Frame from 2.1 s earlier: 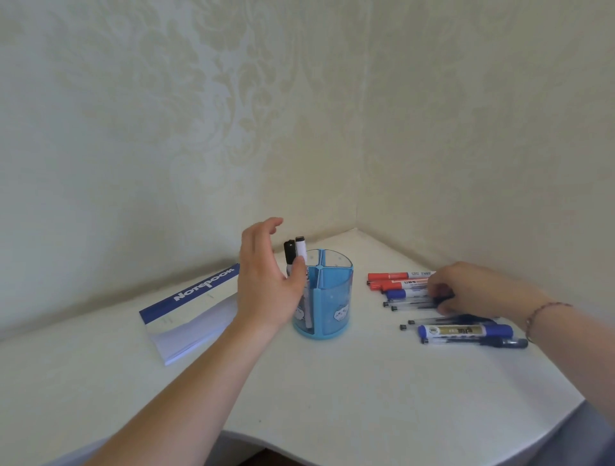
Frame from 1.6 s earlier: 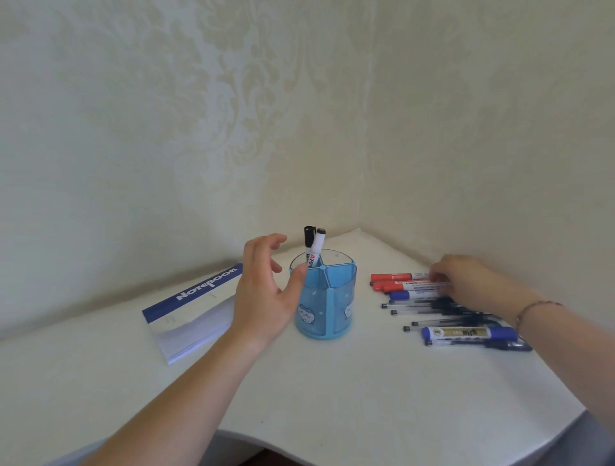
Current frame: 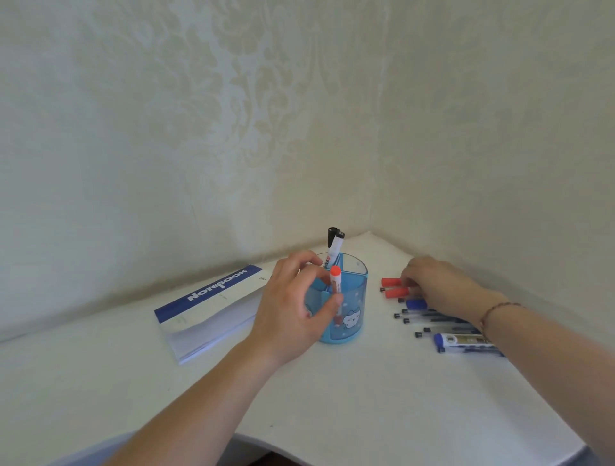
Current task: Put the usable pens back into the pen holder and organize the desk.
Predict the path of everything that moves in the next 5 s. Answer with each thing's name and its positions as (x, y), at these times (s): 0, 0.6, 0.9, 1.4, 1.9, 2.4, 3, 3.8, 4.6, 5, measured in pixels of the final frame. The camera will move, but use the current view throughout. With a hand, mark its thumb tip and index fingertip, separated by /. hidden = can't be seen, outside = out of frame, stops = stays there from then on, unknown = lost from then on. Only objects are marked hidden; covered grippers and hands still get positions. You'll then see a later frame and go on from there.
red marker: (407, 291) (348, 283) stops
red marker: (396, 282) (396, 282) (404, 281) (363, 259) (349, 258) stops
slim blue marker: (419, 304) (419, 304) (419, 304) (419, 304) (423, 302) (421, 233) (333, 287) stops
thick blue marker with gold label: (464, 340) (464, 340) (464, 340) (464, 340) (464, 340) (464, 340) (464, 340) (366, 243) (335, 241) (335, 241)
black gel pen: hidden hidden hidden hidden hidden (449, 323) (449, 323) (449, 323) (440, 314) (402, 212)
left hand: (338, 293)/(331, 281) (335, 295)/(327, 269) (336, 295)/(325, 265) (332, 297)/(327, 266) (317, 295)/(315, 272) (317, 291)/(315, 276) (326, 288)/(325, 263) (328, 283)/(330, 262) (335, 303)/(294, 250) (340, 304)/(301, 251)
right hand: (419, 284)/(406, 284) (394, 236)/(384, 222) (427, 277)/(423, 275) (372, 249)/(358, 248) (432, 295)/(427, 298) (429, 214)/(433, 167) (421, 301)/(425, 301) (377, 209)/(378, 195) (440, 308)/(433, 307) (405, 218)/(393, 216)

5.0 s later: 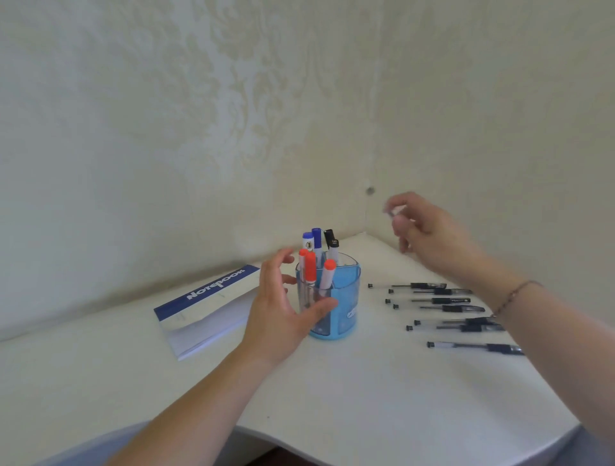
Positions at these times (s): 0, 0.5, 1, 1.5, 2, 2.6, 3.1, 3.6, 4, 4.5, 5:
black gel pen: (392, 211) (334, 278) (327, 282) (320, 286) (320, 286) (320, 286) hidden hidden hidden hidden hidden
black gel pen: (477, 347) (477, 347) (477, 347) (467, 333) (315, 267) (302, 265) hidden hidden hidden hidden hidden
black gel pen: (455, 328) (455, 328) (455, 328) (455, 328) (438, 328) (428, 328) (400, 275) (346, 230) (349, 270) hidden hidden
black gel pen: (457, 321) (457, 321) (457, 321) (457, 321) (457, 321) (457, 321) (457, 321) (457, 321) (457, 321) (444, 315) (357, 270)
left hand: (334, 300)/(296, 249) (327, 296)/(303, 247) (352, 269)/(354, 255) (312, 270)/(298, 258) (310, 258)/(309, 245) (316, 260)/(298, 236) (313, 281)/(304, 240) (323, 275)/(327, 249) (323, 271)/(324, 244) (328, 267)/(334, 253) (328, 269)/(333, 250)
right hand: (396, 217)/(384, 216) (356, 254)/(339, 267) (450, 333)/(443, 333) (427, 306)/(431, 317) (345, 240)/(341, 263) (427, 327)/(428, 324) (401, 239)/(390, 238) (342, 253)/(338, 268) (338, 285)/(337, 286) (451, 314)/(444, 313) (374, 254)/(353, 262)

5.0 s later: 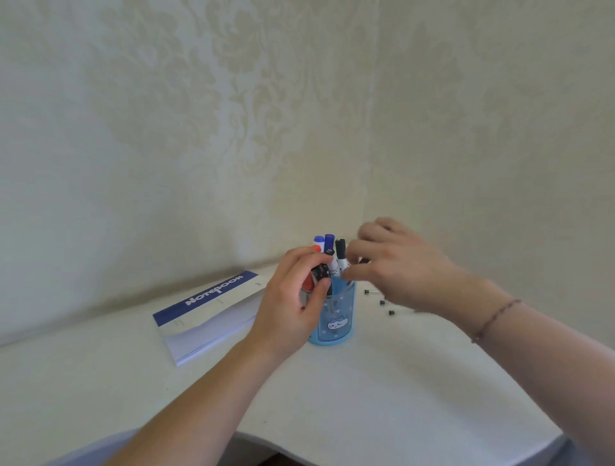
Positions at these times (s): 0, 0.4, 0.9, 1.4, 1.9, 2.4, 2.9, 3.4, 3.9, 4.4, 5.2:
black gel pen: (406, 312) (417, 311) (388, 248) hidden hidden hidden hidden hidden hidden hidden hidden
black gel pen: (390, 303) (390, 303) (390, 303) (390, 303) (396, 305) (357, 247) hidden hidden hidden hidden hidden
black gel pen: (391, 299) (391, 299) (391, 299) (391, 299) (391, 299) (391, 299) (410, 297) (406, 309) (395, 232) (338, 276) (338, 276)
black gel pen: (377, 292) (377, 292) (377, 292) (377, 292) (377, 292) (377, 292) (377, 292) (377, 292) (377, 292) (388, 263) (397, 236)
left hand: (324, 275)/(329, 257) (322, 280)/(330, 250) (318, 279)/(326, 258) (316, 279)/(322, 255) (318, 282)/(322, 254) (318, 283)/(320, 250) (317, 283)/(318, 253) (316, 283)/(319, 254) (316, 282)/(318, 253) (317, 284)/(313, 249) (319, 292)/(307, 251)
right hand: (369, 261)/(349, 269) (422, 303)/(415, 305) (396, 237)/(379, 250) (409, 274)/(398, 268) (412, 307)/(407, 304) (390, 248)/(366, 264) (429, 295)/(422, 283) (424, 314)/(423, 303) (415, 228)/(433, 208) (350, 279)/(339, 249) (411, 218)/(432, 191)

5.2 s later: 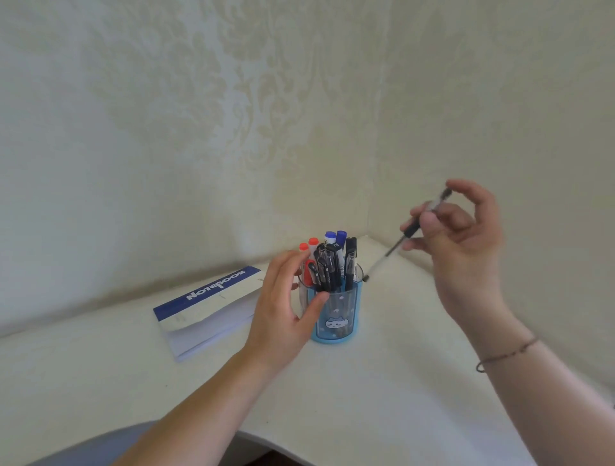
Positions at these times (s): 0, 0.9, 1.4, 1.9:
blue pen holder: (332, 306) (350, 270) (361, 227) (357, 229)
blue and white notebook: (208, 310) (208, 310) (208, 310) (220, 302)
black gel pen: (408, 233) (378, 201) stops
left hand: (324, 290)/(314, 247) (350, 282)/(327, 258) (365, 249)/(360, 234) (234, 337)/(229, 304)
right hand: (423, 215)/(447, 187) (355, 291)/(377, 258) (367, 243)/(376, 250) (271, 309)/(256, 287)

